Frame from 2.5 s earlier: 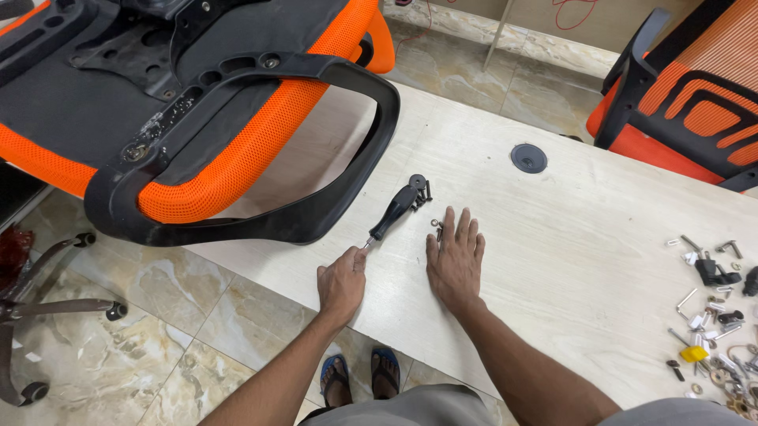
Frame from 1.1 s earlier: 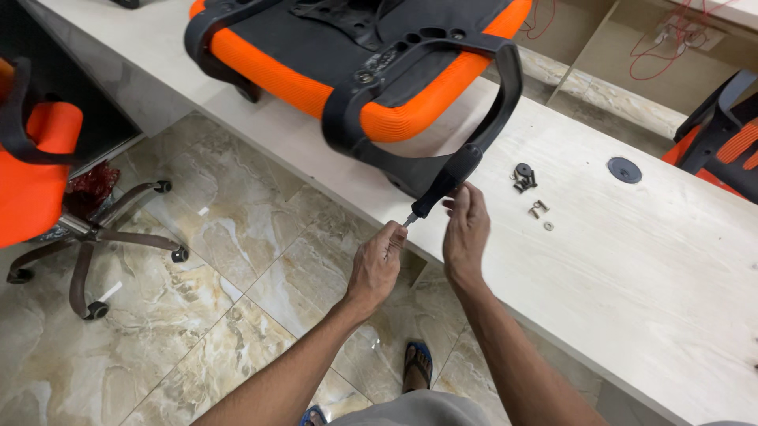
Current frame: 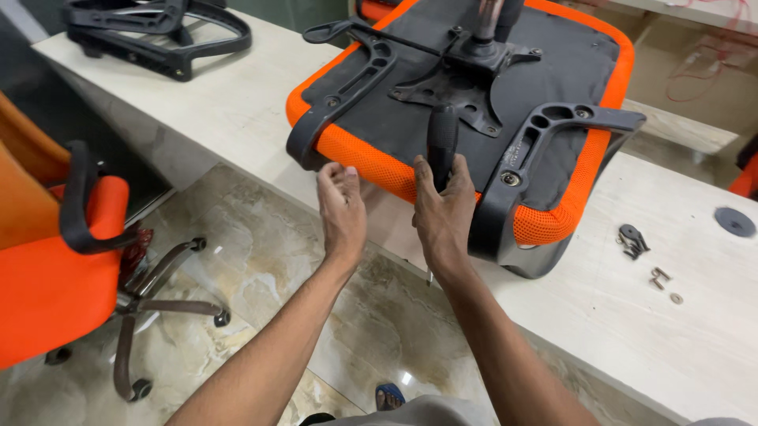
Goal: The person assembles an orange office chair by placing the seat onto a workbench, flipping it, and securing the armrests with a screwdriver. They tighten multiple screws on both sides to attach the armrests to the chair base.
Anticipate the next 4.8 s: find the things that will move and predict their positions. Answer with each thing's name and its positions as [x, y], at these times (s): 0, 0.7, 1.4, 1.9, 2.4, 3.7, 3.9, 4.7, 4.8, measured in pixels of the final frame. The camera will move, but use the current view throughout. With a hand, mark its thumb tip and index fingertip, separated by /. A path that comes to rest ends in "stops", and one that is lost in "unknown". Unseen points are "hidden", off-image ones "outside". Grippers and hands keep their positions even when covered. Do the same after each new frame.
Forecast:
black-handled screwdriver: [441, 172] [529, 189] [540, 236] [470, 232] [505, 233] [641, 148] [634, 154] outside outside
orange chair seat with black armrests: [462, 101] [442, 106] [443, 95] [437, 102] [428, 98] [451, 110] [446, 114] [433, 112] [433, 112]
left hand: [350, 165]/[343, 163] [360, 143]/[355, 118] [343, 119]/[347, 120] [343, 78]/[346, 80] [437, 168]/[433, 120] [401, 161]/[391, 160] [416, 142]/[409, 134] [534, 70]/[541, 57] [534, 70]/[547, 47]
right hand: [417, 160]/[425, 172] [512, 178]/[525, 187] [534, 192]/[528, 217] [454, 196]/[459, 220] [483, 208]/[483, 226] [627, 118]/[624, 133] [620, 122]/[617, 139] outside outside

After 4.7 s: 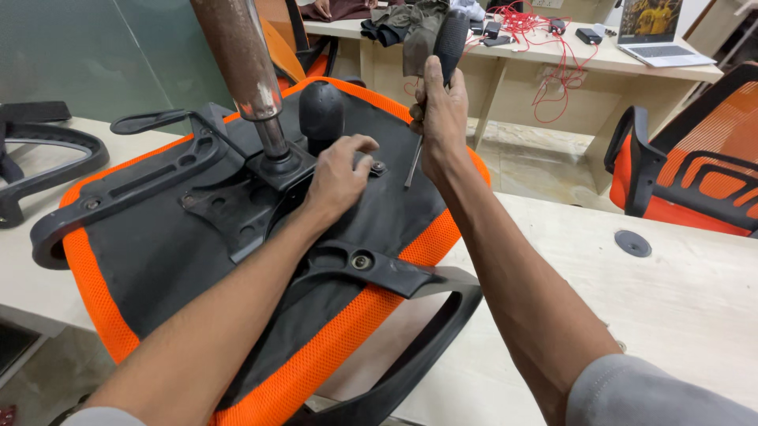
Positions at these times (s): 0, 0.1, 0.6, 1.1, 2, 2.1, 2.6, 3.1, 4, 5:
black-handled screwdriver: [436, 83] [425, 70] [406, 67] [396, 70] [394, 72] [395, 72] [390, 68] [394, 66] [377, 70] [395, 57]
left hand: [368, 158]/[372, 144] [371, 156]/[377, 131] [366, 143]/[373, 120] [382, 146]/[392, 133] [383, 146]/[386, 144] [382, 145]/[386, 139] [385, 132]/[391, 141] [389, 141]/[393, 137] [383, 135]/[389, 143] [390, 133]/[395, 138]
right hand: [430, 56]/[427, 74] [421, 40]/[416, 63] [391, 42]/[390, 61] [379, 49]/[387, 61] [375, 45]/[383, 53] [373, 43]/[377, 59] [361, 44]/[379, 70] [372, 31]/[376, 57] [351, 45]/[367, 49] outside/[385, 7]

